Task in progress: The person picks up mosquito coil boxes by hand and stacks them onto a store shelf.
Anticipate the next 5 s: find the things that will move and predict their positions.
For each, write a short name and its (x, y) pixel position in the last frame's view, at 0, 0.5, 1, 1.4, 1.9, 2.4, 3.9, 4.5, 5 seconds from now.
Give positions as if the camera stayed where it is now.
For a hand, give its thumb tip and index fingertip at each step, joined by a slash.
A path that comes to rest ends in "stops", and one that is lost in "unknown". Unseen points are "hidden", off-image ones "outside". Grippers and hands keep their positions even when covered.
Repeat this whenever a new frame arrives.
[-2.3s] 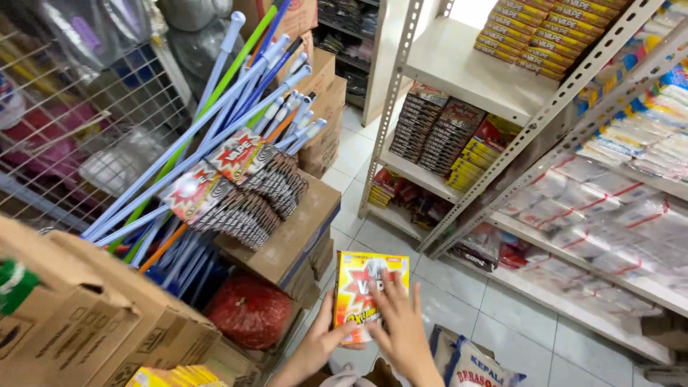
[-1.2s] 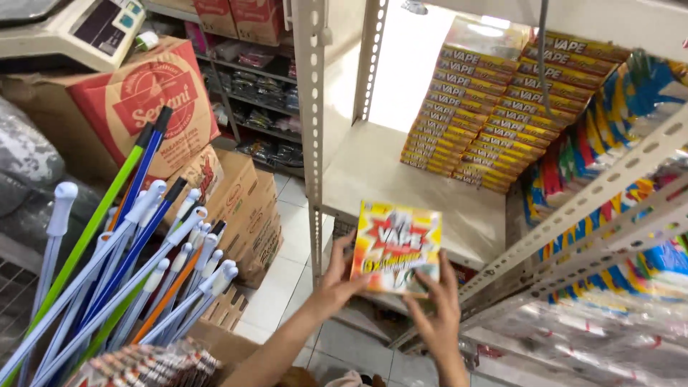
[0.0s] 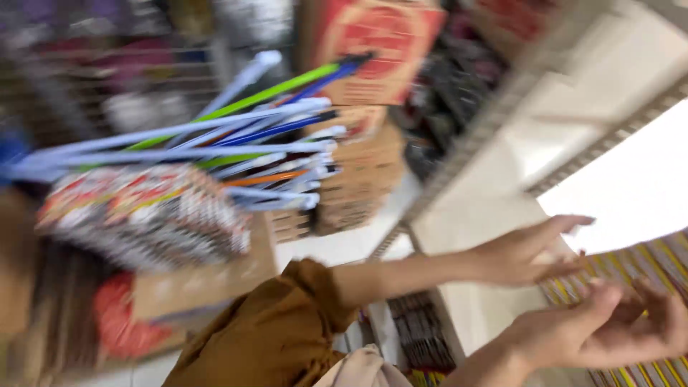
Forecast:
yellow VAPE mosquito coil box: outside outside outside outside outside outside outside outside (303, 340)
left hand: (578, 268)/(584, 225) (134, 344)/(134, 327) outside outside outside outside outside outside (277, 335)/(307, 313)
right hand: (608, 290)/(653, 300) (220, 237)/(225, 219) outside outside outside outside outside outside (271, 380)/(317, 383)

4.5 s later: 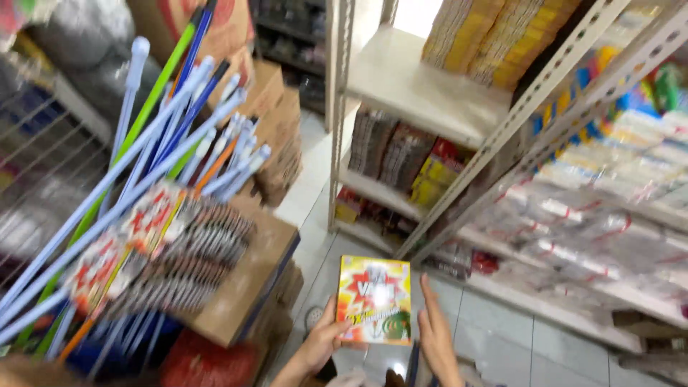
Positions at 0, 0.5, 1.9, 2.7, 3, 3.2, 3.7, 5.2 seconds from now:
yellow VAPE mosquito coil box: (374, 300) (371, 187) outside outside hidden hidden hidden hidden
left hand: (349, 318)/(351, 290) (351, 216)/(351, 199) outside outside (428, 14)/outside (367, 108)/(363, 90) (304, 308)/(290, 301) outside
right hand: (416, 314)/(421, 285) (375, 227)/(397, 199) outside outside (466, 5)/outside (384, 84)/(389, 68) (275, 263)/(259, 255) outside

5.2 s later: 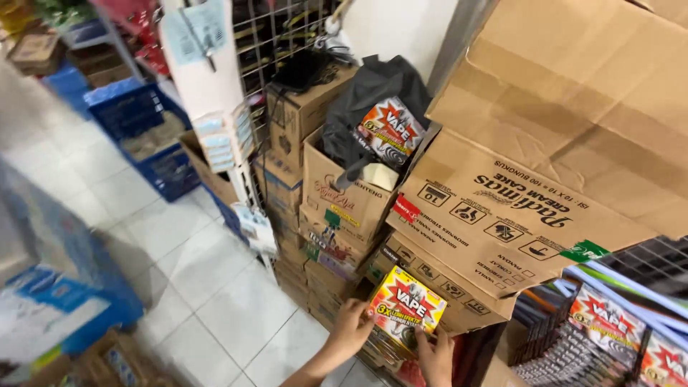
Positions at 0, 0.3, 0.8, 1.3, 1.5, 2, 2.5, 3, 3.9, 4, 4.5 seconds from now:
yellow VAPE mosquito coil box: (406, 306) (401, 295) (480, 361) outside outside outside hidden hidden hidden hidden hidden
left hand: (374, 317)/(370, 305) (371, 305)/(368, 293) (420, 354)/(432, 333) outside outside outside unknown
right hand: (417, 327)/(429, 321) (413, 330)/(428, 324) (419, 350)/(455, 329) outside outside outside unknown

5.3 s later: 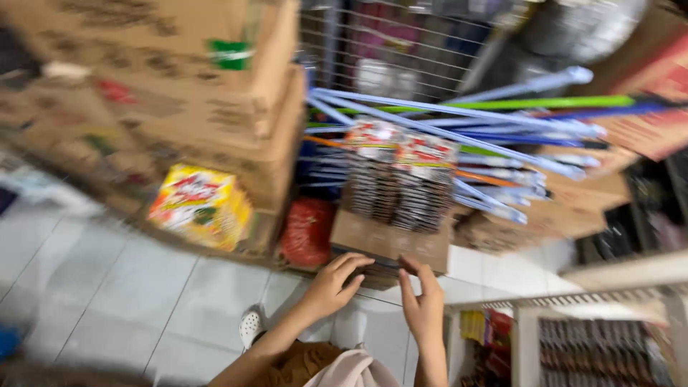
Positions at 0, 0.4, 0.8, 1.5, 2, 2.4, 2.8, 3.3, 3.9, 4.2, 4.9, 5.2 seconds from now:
yellow VAPE mosquito coil box: (193, 201) (193, 201) (220, 208) (214, 215) (321, 252) (458, 345) outside outside outside outside outside hidden
left hand: (362, 278)/(371, 260) (200, 245)/(196, 224) (194, 231)/(178, 214) (189, 238)/(193, 216) (289, 272)/(300, 241) (413, 342)/(435, 311) outside/(525, 362) outside outside outside outside outside
right hand: (403, 271)/(405, 259) (257, 254)/(259, 240) (237, 238)/(249, 226) (234, 233)/(241, 226) (304, 252)/(331, 222) (418, 338)/(461, 323) outside outside unknown

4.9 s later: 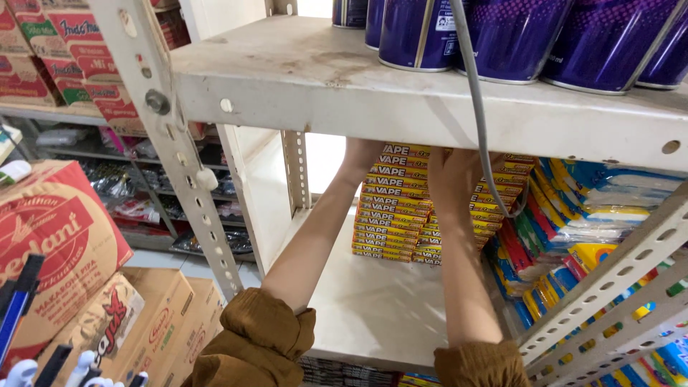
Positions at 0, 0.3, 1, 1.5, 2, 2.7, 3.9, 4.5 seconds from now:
left hand: (392, 120)/(390, 110) (382, 261)/(364, 225) outside unknown
right hand: (436, 137)/(462, 122) (390, 278)/(403, 242) outside unknown

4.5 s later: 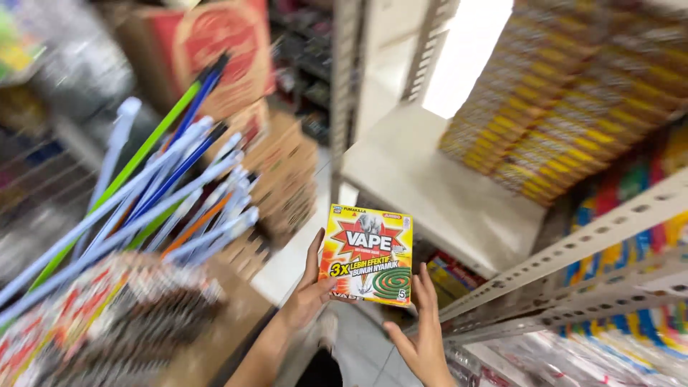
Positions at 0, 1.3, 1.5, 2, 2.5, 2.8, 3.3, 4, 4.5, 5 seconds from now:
yellow VAPE mosquito coil box: (368, 256) (572, 47) (577, 41) hidden hidden hidden hidden hidden hidden hidden
left hand: (334, 278)/(325, 233) outside outside (450, 117)/(450, 81) (300, 341)/(297, 325) outside outside outside outside outside
right hand: (385, 322)/(416, 276) (669, 2)/outside (672, 2)/outside (447, 144)/(471, 123) (323, 283)/(315, 272) outside/(234, 384) outside outside outside outside

